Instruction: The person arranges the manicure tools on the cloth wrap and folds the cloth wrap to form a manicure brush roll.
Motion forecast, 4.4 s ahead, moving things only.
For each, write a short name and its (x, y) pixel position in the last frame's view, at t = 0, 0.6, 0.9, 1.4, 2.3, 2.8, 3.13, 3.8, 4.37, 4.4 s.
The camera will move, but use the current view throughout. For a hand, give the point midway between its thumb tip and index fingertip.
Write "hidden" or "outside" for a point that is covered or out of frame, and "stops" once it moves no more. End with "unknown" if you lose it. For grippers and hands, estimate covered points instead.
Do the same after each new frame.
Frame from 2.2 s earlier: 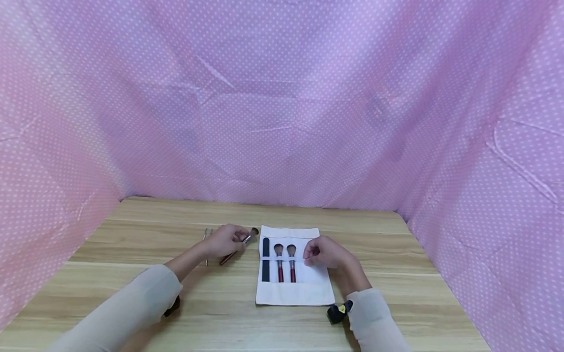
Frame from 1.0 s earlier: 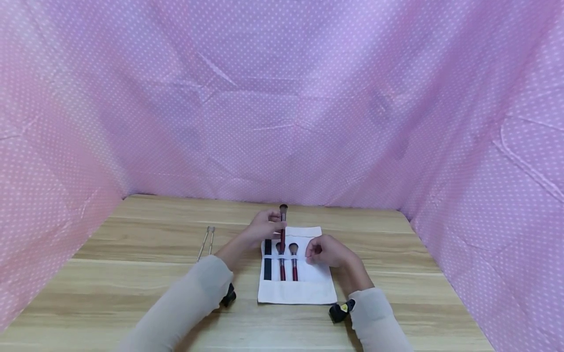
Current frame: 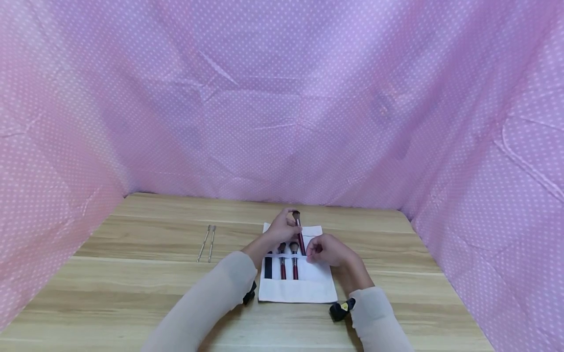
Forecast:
red-handled makeup brush: (300, 234) (302, 240) (303, 246) (305, 258) stops
left hand: (298, 221) (302, 230) (302, 233) (304, 241) (303, 247) (304, 247) (304, 248) (303, 241) (273, 224) (270, 224)

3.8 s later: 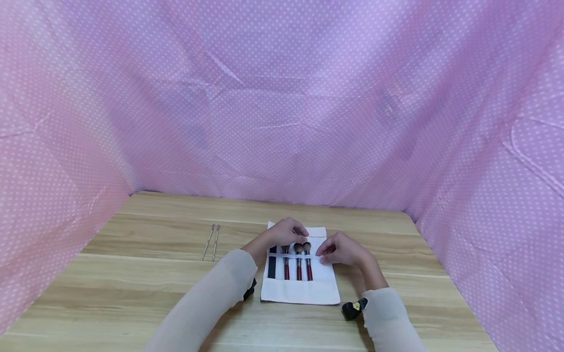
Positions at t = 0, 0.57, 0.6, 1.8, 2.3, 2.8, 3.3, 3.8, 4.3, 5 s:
thin metal cuticle pusher: (208, 242) (208, 242) (208, 242) (208, 241) (200, 237) (203, 226) (226, 219) (254, 217) (281, 220) (311, 232)
left hand: (306, 241) (276, 223) (273, 222) (207, 235) (199, 233) (202, 222) (225, 213) (253, 209) (281, 211) (311, 223)

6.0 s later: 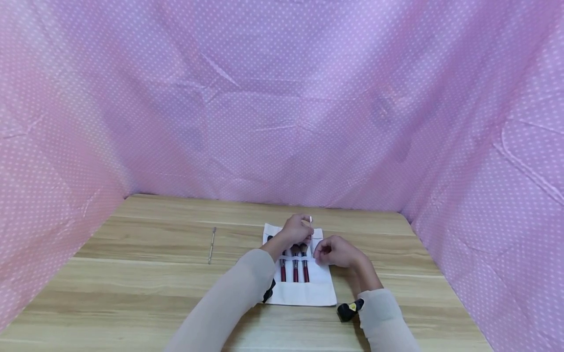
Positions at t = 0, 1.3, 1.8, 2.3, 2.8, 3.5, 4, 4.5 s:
thin metal cuticle pusher: (311, 238) (311, 246) (312, 250) (312, 255) (312, 261) stops
left hand: (311, 229) (310, 233) (312, 237) (311, 239) (311, 243) (310, 248) (299, 234) (262, 228)

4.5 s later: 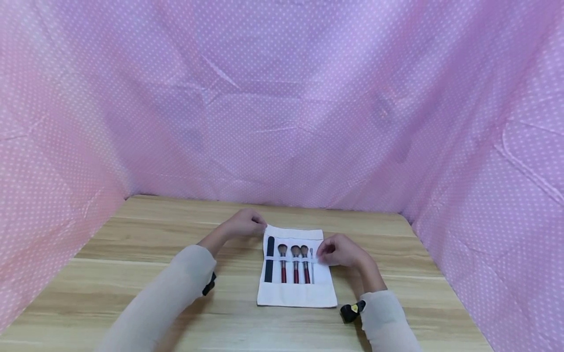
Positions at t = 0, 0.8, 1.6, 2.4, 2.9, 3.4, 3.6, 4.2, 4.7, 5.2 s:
thin metal cuticle pusher: (212, 247) (212, 247) (212, 247) (213, 250) (215, 248) (237, 239) (254, 236) (297, 233) (311, 235) (315, 238)
left hand: (263, 229) (218, 232) (211, 240) (216, 249) (218, 247) (241, 233) (257, 230) (296, 223) (311, 230) (315, 233)

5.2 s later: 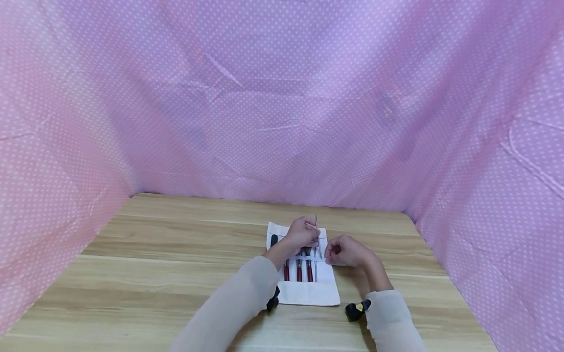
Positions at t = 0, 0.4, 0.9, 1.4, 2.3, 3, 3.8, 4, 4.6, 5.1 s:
thin metal cuticle pusher: (317, 236) (319, 237) (321, 238) (322, 245) (322, 259) (324, 262) (324, 262) (324, 262) (324, 262) (318, 253)
left hand: (318, 231) (319, 231) (320, 229) (321, 233) (321, 247) (313, 244) (281, 237) (278, 242) (271, 246) (266, 254)
right hand: (327, 263) (327, 263) (327, 263) (327, 263) (326, 261) (327, 262) (319, 255) (312, 257) (303, 282) (308, 287)

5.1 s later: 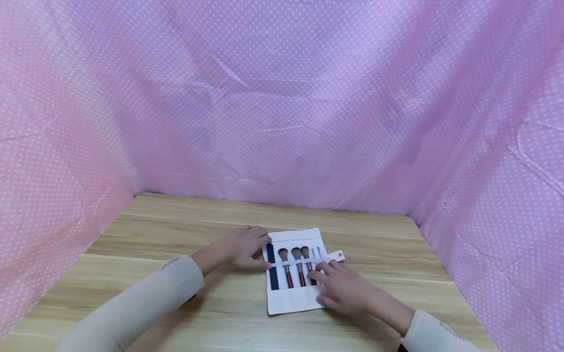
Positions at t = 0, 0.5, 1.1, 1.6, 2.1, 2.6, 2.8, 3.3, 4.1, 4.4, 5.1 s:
red-handled makeup brush: (309, 265) (307, 261) (307, 262) (305, 260) (300, 257) stops
thin metal cuticle pusher: (316, 258) (309, 254) (308, 255) (307, 254) (299, 251) stops
thin metal cuticle pusher: (321, 255) (312, 251) (311, 251) (310, 249) (297, 246) stops
left hand: (268, 255) (263, 275) (271, 263) (273, 267) (274, 290) (270, 293) (268, 293) (268, 298) (252, 304) (250, 294) (252, 268)
right hand: (310, 289) (320, 278) (311, 279) (308, 282) (319, 272) (317, 275) (316, 278) (317, 283) (320, 300) (326, 295) (325, 273)

